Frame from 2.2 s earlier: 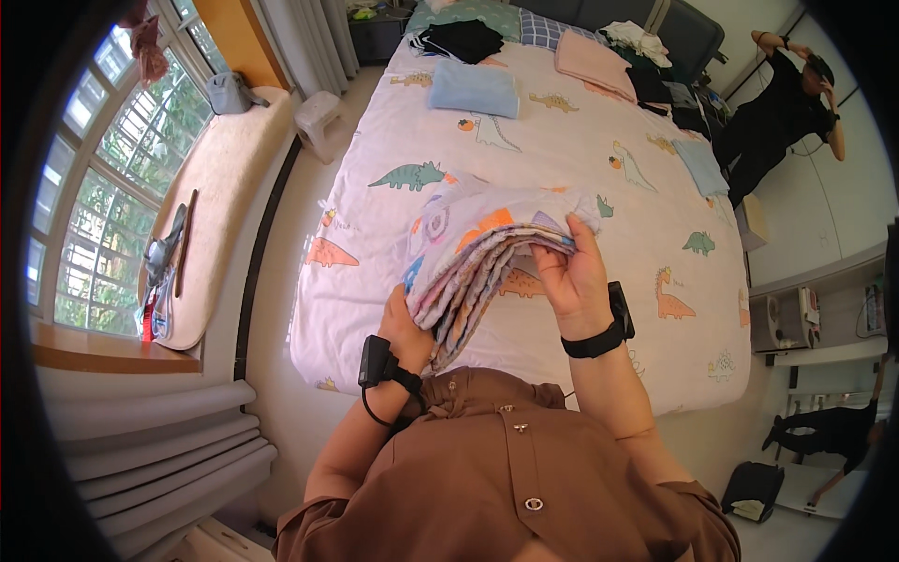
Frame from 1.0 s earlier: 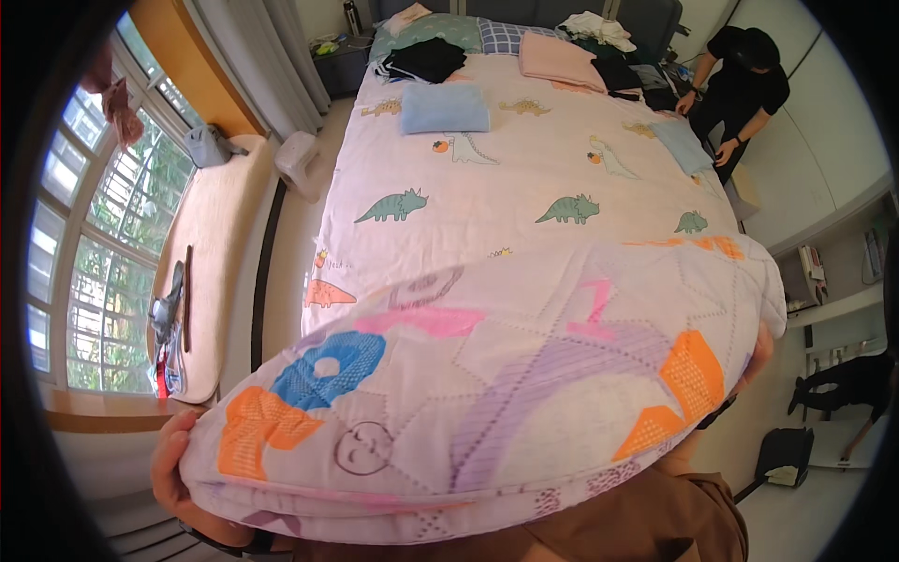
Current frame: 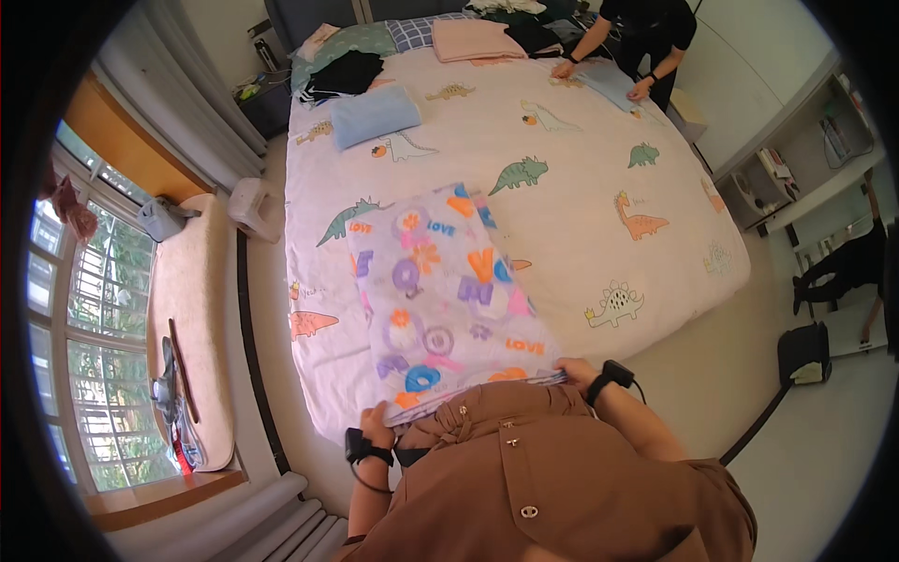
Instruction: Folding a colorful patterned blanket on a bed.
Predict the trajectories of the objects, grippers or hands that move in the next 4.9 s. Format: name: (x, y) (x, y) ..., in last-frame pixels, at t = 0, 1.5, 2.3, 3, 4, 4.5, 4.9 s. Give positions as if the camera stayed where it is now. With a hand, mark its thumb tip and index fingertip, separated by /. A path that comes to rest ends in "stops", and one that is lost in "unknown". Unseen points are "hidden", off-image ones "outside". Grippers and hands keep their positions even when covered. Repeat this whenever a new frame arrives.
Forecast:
lilac patterned quilted blanket: (442, 302) (424, 259) (435, 296) (435, 296) (440, 307) stops
left hand: (391, 423)/(382, 406) (313, 284)/(311, 267) (271, 342)/(277, 342) (374, 435)/(372, 434) (419, 511)/(412, 510) (408, 431)/(410, 433) (388, 391)/(404, 389)
right hand: (553, 363)/(550, 361) (548, 264)/(550, 265) (398, 415)/(390, 407) (568, 385)/(567, 382) (543, 299)/(548, 301) (546, 288)/(548, 288) (557, 280)/(558, 276)

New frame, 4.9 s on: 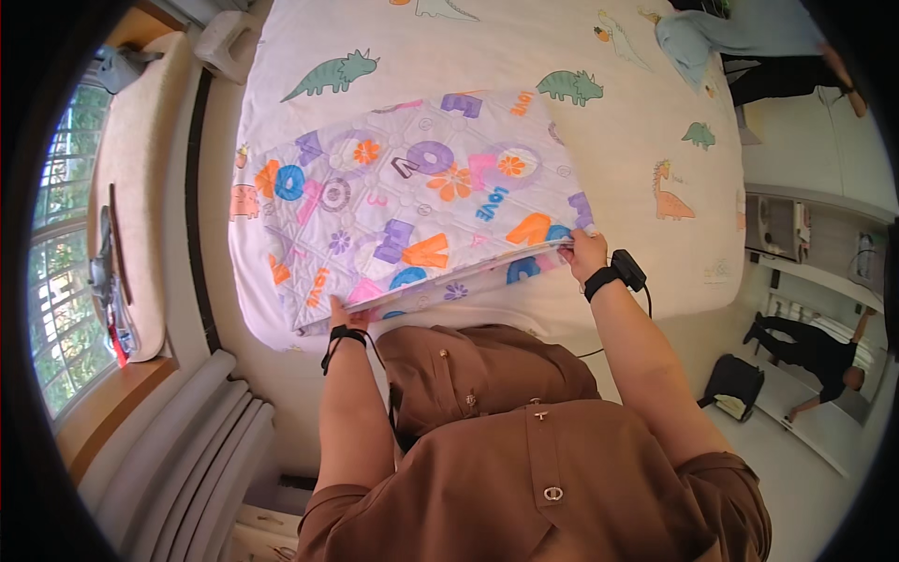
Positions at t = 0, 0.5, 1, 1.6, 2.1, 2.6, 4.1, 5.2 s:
lilac patterned quilted blanket: (421, 208) (411, 203) (413, 203) (408, 202) (407, 200) (419, 193) (421, 166) (437, 158)
left hand: (330, 295)/(349, 294) (326, 316)/(322, 311) (331, 327)/(334, 326) (320, 309)/(331, 301) (314, 308)/(322, 301) (286, 307)/(293, 290) (334, 369)/(333, 354) (357, 418)/(349, 410)
right hand: (573, 232)/(575, 227) (569, 238)/(576, 230) (563, 251)/(579, 246) (544, 245)/(540, 246) (548, 233)/(538, 233) (575, 215)/(569, 215) (560, 304)/(555, 303) (540, 221)/(543, 218)

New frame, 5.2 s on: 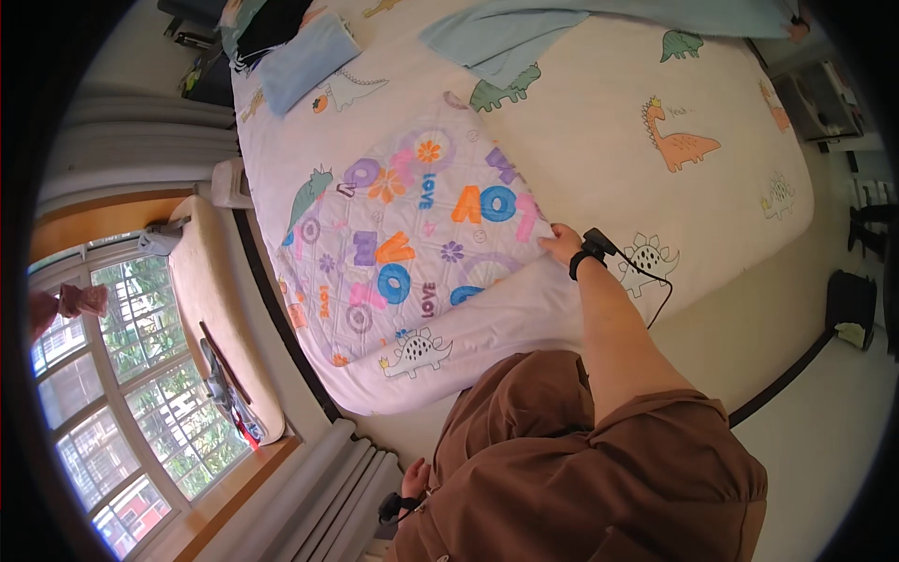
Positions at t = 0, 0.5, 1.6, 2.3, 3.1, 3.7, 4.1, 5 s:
lilac patterned quilted blanket: (410, 236) (402, 238) (381, 255) (370, 253) (284, 299) (288, 305) (346, 263) (359, 260)
left hand: (424, 464)/(421, 458) (426, 454)/(421, 447) (426, 436)/(422, 429) (422, 337)/(405, 317) (452, 330)/(443, 311) (333, 344)/(341, 335) (337, 306)/(337, 312) (329, 317)/(328, 318)
right hand: (543, 240)/(549, 233) (551, 238)/(559, 242) (563, 263)/(555, 257) (541, 283)/(525, 265) (321, 321)/(321, 312) (356, 332)/(364, 321) (479, 344)/(488, 331) (518, 358)/(527, 344)

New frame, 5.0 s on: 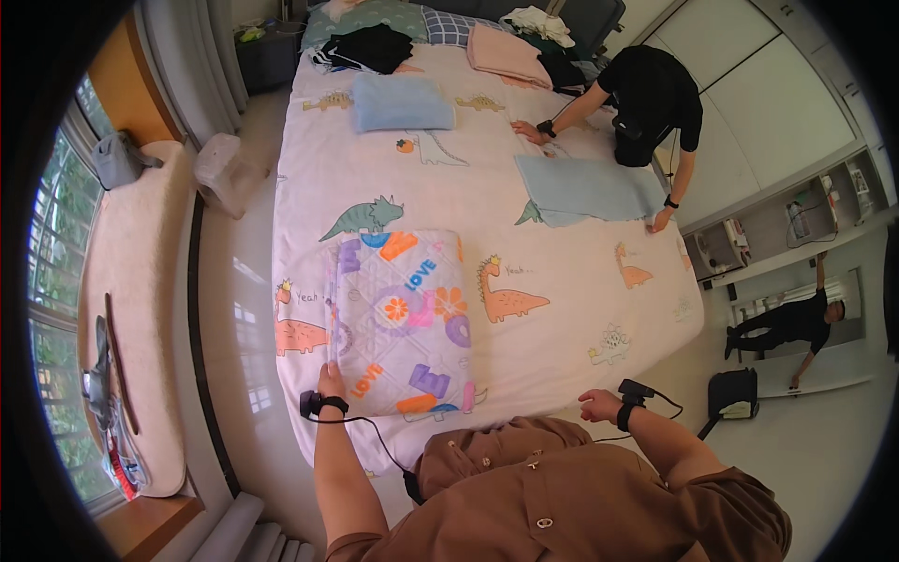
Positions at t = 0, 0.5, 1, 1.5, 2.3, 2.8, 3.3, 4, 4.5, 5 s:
lilac patterned quilted blanket: (403, 320) (404, 320) (407, 323) (418, 321) (464, 364) (460, 374) (467, 373) (465, 389) stops
left hand: (345, 368)/(331, 370) (367, 378)/(338, 379) (372, 375)/(375, 379) (394, 368)/(395, 360) (516, 431)/(516, 430) (387, 444)/(368, 442) (403, 421)/(389, 425) (420, 466)/(407, 466) (416, 468)/(381, 451) (415, 457)/(390, 447)
right hand: (583, 408)/(580, 402) (596, 424)/(594, 419) (585, 414)/(583, 407) (571, 403)/(567, 403) (547, 360)/(541, 343) (540, 377)/(538, 374) (552, 366)/(546, 367) (552, 401)/(544, 396) (546, 409)/(540, 393) (543, 411)/(531, 398)

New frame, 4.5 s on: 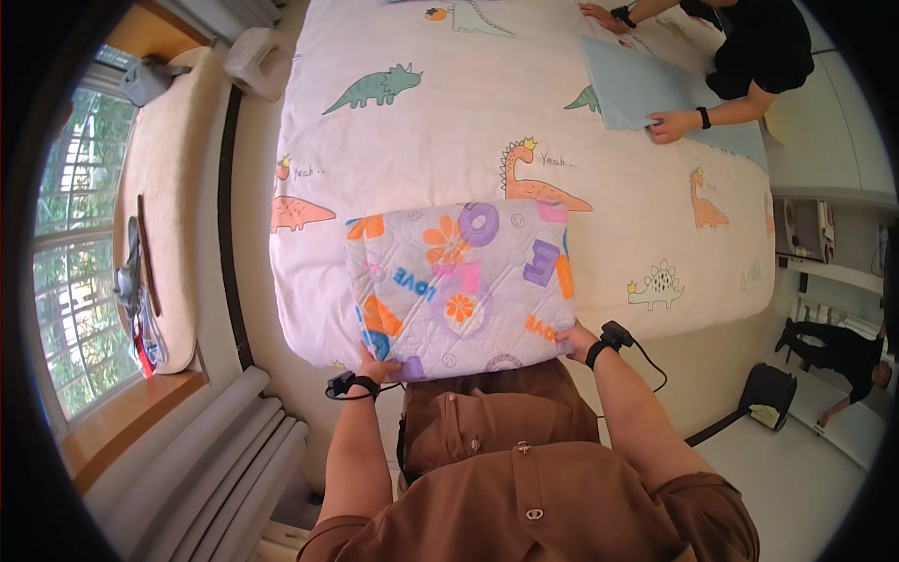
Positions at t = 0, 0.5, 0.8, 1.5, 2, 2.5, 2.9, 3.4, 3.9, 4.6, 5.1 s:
lilac patterned quilted blanket: (461, 291) (455, 286) (466, 290) (481, 312) (481, 247) (460, 255) (453, 259) stops
left hand: (397, 367)/(368, 340) (390, 356)/(371, 339) (366, 349)/(363, 337) (366, 371)/(385, 364) (317, 299)/(339, 282) (362, 341)/(358, 335) (374, 336)/(376, 340) (379, 339)/(360, 326) (384, 289)/(361, 256) (416, 289)/(402, 238) (433, 331)/(415, 287)
right hand: (557, 338)/(558, 316) (549, 340)/(543, 320) (570, 331)/(559, 318) (589, 337)/(571, 342) (644, 274)/(629, 267) (561, 336)/(558, 326) (555, 329)/(566, 302) (542, 349)/(543, 335) (553, 271)/(571, 251) (498, 275)/(524, 227) (488, 250)/(500, 195)

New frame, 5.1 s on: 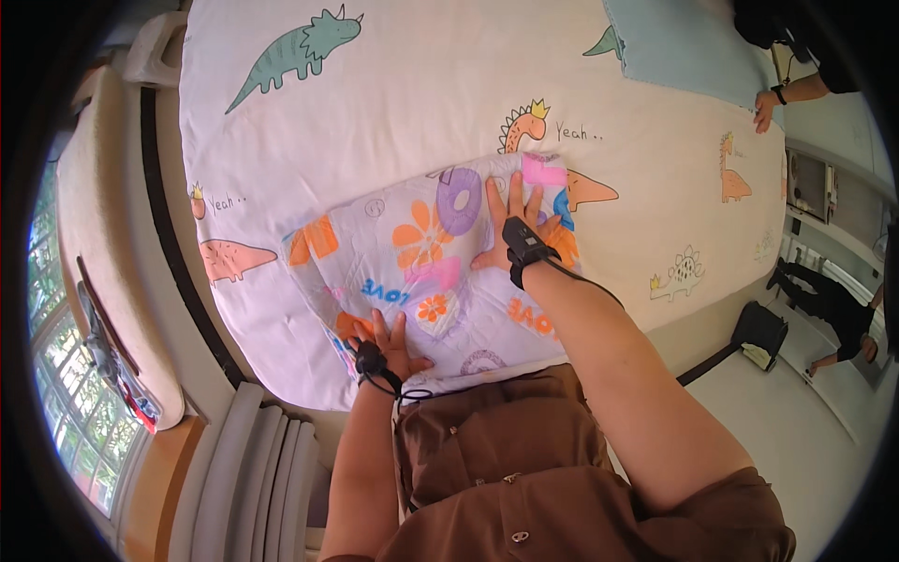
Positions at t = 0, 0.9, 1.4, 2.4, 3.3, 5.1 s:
lilac patterned quilted blanket: (438, 278) (438, 278) (446, 266) (450, 298) (458, 339) (458, 210)
left hand: (430, 368)/(397, 315) (413, 390)/(394, 354) (358, 368)/(361, 360) (344, 395)/(331, 382) (252, 445)/(247, 424) (336, 391)/(339, 390)
right hand: (485, 263)/(496, 184) (537, 337)/(537, 300) (570, 348)/(580, 334) (582, 350)/(568, 338) (687, 394)/(661, 386) (545, 364)/(543, 363)

